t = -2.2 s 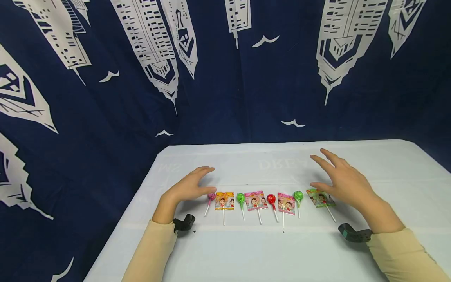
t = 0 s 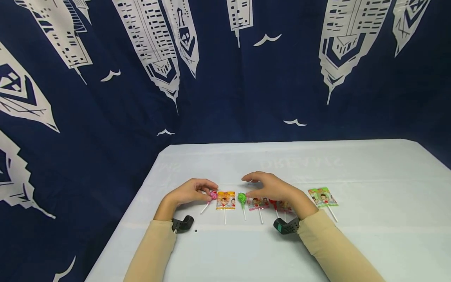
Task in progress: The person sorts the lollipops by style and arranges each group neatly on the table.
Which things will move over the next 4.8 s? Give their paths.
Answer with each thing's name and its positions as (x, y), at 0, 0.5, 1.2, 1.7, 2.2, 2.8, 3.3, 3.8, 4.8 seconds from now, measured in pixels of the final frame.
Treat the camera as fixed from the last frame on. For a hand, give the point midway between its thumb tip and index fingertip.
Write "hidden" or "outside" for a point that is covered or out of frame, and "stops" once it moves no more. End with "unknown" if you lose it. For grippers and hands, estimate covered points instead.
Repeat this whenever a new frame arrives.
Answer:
pink ball lollipop: (214, 196) (214, 196) (213, 196) (213, 197) (213, 195) (210, 185) (210, 175) (214, 170) (215, 171)
left hand: (219, 194) (219, 193) (220, 195) (219, 196) (218, 194) (215, 184) (216, 173) (220, 168) (220, 169)
right hand: (249, 188) (248, 194) (245, 197) stops

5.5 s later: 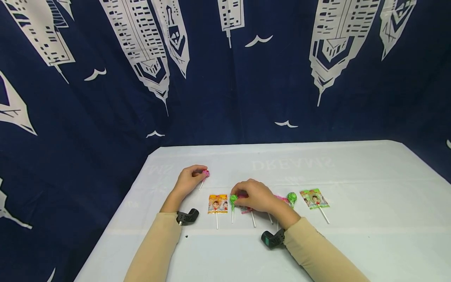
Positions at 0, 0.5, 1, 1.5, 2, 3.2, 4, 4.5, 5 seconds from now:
green ball lollipop: (233, 200) (234, 200) (232, 201) (229, 201) (231, 201) (228, 172) (219, 173) stops
right hand: (237, 200) (238, 201) (237, 202) (235, 201) (233, 202) (230, 173) (221, 174) stops

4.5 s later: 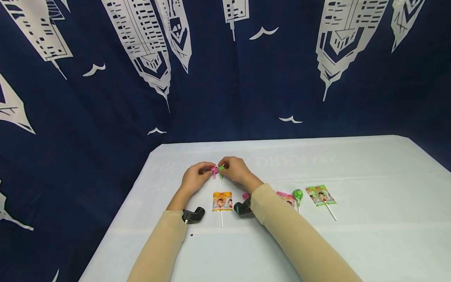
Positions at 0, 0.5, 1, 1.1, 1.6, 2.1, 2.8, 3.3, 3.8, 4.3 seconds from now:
right hand: (224, 169) (224, 168) (227, 167) (228, 167) (237, 164) (252, 171) (267, 185) (273, 195) stops

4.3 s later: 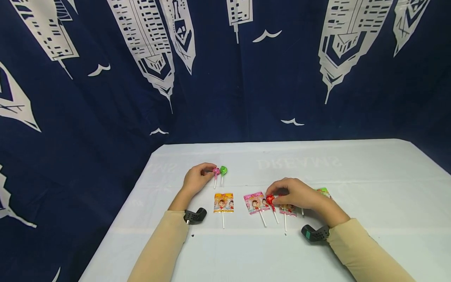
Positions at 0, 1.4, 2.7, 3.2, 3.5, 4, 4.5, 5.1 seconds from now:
red ball lollipop: (270, 201) (271, 196) (270, 185) (270, 182) (270, 179) (267, 179) (255, 171) (241, 167)
right hand: (274, 199) (275, 195) (274, 185) (273, 182) (273, 179) (270, 178) (258, 171) (244, 167)

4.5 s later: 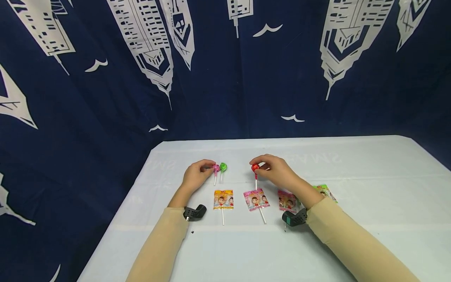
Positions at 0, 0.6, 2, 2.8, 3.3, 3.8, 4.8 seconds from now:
red ball lollipop: (255, 168) (241, 165) (230, 167) stops
right hand: (258, 168) (243, 164) (233, 167) (234, 164) (238, 165) (265, 167) (295, 184)

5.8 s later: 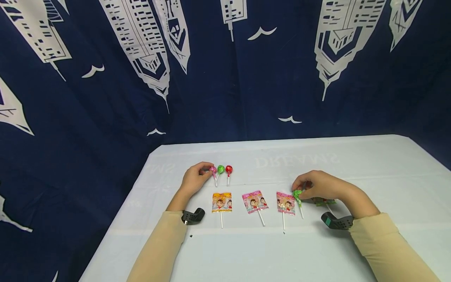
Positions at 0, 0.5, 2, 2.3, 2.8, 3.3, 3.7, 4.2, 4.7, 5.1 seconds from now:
green ball lollipop: (297, 194) (295, 190) (257, 169) (248, 169) (240, 170) (236, 170) stops
right hand: (300, 196) (298, 190) (262, 169) (253, 169) (243, 169) (240, 169) (239, 169) (241, 169) (245, 166) (250, 170)

